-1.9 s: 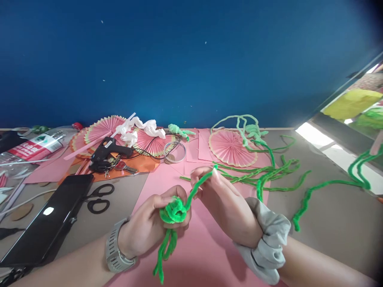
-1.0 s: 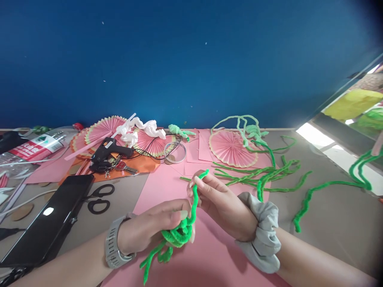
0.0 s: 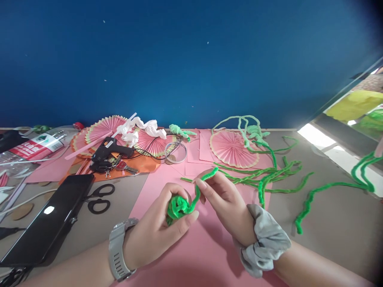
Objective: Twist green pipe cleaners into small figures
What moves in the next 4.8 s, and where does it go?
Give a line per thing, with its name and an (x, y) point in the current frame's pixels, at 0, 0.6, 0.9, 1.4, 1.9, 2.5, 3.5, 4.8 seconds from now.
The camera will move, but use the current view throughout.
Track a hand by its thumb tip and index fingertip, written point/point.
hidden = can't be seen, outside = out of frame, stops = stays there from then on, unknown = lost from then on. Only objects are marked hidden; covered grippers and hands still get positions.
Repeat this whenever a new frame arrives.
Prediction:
green pipe cleaner figure with ball head: (179, 208) (185, 226) (182, 230) (178, 232) (185, 228) (188, 224) (182, 199) (176, 206)
left hand: (190, 214)/(187, 204) (197, 239)/(192, 228) (191, 254)/(192, 235) (183, 261)/(188, 242) (198, 249)/(196, 238) (209, 237)/(204, 222) (185, 205)/(191, 190) (183, 208)/(187, 201)
right hand: (198, 181)/(198, 185) (198, 177)/(195, 190) (190, 204)/(191, 213) (191, 217)/(183, 229) (185, 206)/(193, 203) (191, 195)/(188, 203) (198, 212)/(202, 225) (202, 190)/(203, 202)

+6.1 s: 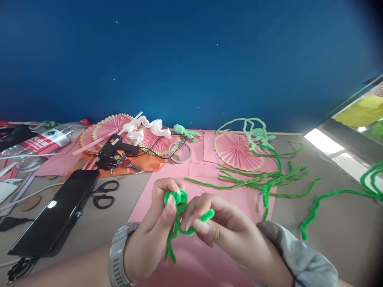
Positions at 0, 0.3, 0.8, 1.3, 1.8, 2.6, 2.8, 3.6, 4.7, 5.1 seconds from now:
green pipe cleaner figure with ball head: (178, 203) (177, 205) (189, 211) (185, 214) (191, 214) (183, 209) (188, 209) (186, 204) stops
left hand: (170, 200)/(179, 197) (177, 203)/(180, 200) (180, 199)/(193, 205) (196, 216)/(193, 209) (180, 196)/(192, 207) (178, 189)/(188, 204) (180, 191)/(191, 204) (184, 199)/(191, 190) (183, 201)/(190, 189) (183, 203)/(189, 191)
right hand: (195, 220)/(196, 226) (197, 202)/(201, 206) (206, 206)/(191, 190) (206, 199)/(202, 193) (205, 203)/(199, 201) (207, 209)/(190, 206) (206, 205)/(194, 204) (201, 199)/(194, 197) (196, 197)/(194, 200) (199, 198)/(195, 201)

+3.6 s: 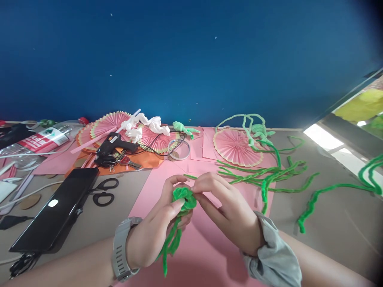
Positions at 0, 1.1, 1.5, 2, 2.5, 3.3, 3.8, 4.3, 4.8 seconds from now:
green pipe cleaner figure with ball head: (184, 200) (184, 198) (183, 199) (183, 197) (189, 200) (188, 192) (188, 194) (182, 193) (180, 189)
left hand: (182, 195)/(190, 186) (181, 197)/(188, 185) (182, 199)/(187, 187) (180, 196)/(187, 188) (191, 200)/(199, 203) (185, 189)/(200, 186) (188, 193)/(200, 192) (187, 196)/(189, 189) (186, 191)/(191, 194)
right hand: (199, 195)/(192, 193) (195, 193)/(193, 196) (197, 194)/(193, 197) (196, 194)/(193, 194) (202, 191)/(195, 192) (200, 188)/(196, 191) (204, 195)/(194, 196) (196, 202)/(189, 198) (200, 200)/(187, 192)

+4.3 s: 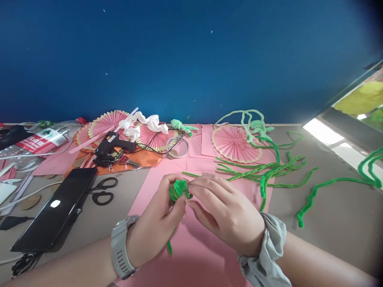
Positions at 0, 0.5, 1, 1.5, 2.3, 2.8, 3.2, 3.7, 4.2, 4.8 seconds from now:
green pipe cleaner figure with ball head: (180, 191) (178, 186) (179, 190) (183, 205) (188, 218) (195, 224) (187, 230) (181, 202) (182, 210) (180, 208)
left hand: (185, 193)/(187, 186) (184, 188)/(189, 191) (182, 193)/(186, 198) (185, 182)/(194, 194) (197, 217)/(202, 211) (202, 232)/(210, 237) (203, 217)/(207, 237) (187, 204)/(187, 189) (188, 213)/(194, 207) (187, 199)/(187, 211)
right hand: (194, 199)/(187, 195) (198, 197)/(185, 189) (196, 197)/(188, 200) (195, 194)/(195, 201) (195, 206)/(202, 208) (194, 200)/(199, 207) (194, 204)/(191, 211) (204, 202)/(196, 207) (202, 204)/(198, 207) (190, 202)/(189, 191)

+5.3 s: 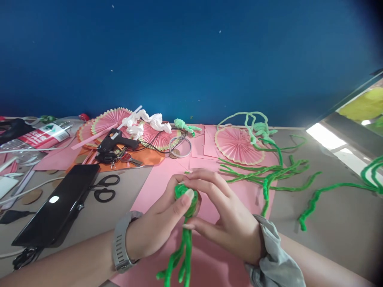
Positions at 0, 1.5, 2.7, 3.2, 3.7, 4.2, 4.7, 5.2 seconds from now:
green pipe cleaner figure with ball head: (187, 201) (193, 193) (196, 206) (191, 198) (194, 194) (190, 203) (193, 197) (194, 187)
left hand: (189, 192)/(200, 189) (195, 201)/(196, 188) (198, 210)/(192, 207) (187, 194)/(201, 187) (188, 186)/(203, 181) (190, 187)/(199, 180) (190, 185)/(204, 183) (185, 183)/(190, 206)
right hand: (188, 224)/(184, 185) (198, 193)/(190, 178) (204, 218)/(184, 188) (197, 205)/(187, 178) (188, 207)/(187, 176) (189, 201)/(181, 184) (188, 206)/(183, 181) (195, 188)/(189, 177)

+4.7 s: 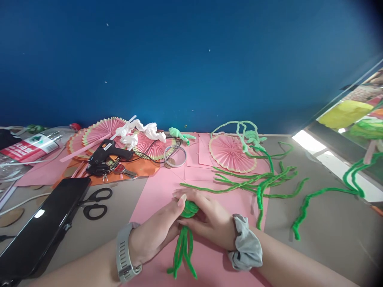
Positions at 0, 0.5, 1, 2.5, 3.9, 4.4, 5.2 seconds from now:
green pipe cleaner figure with ball head: (189, 211) (190, 200) (190, 199) (187, 200) (179, 183) (180, 183) (175, 179)
left hand: (185, 199)/(200, 195) (180, 196)/(186, 222) (182, 198)/(187, 220) (186, 201)/(189, 226) (181, 190)/(189, 192) (181, 190)/(187, 195) (180, 189)/(177, 198)
right hand: (184, 222)/(178, 195) (190, 202)/(184, 190) (188, 212)/(186, 181) (196, 198)/(190, 195) (190, 199)/(190, 198) (189, 205)/(189, 205) (182, 211)/(189, 220)

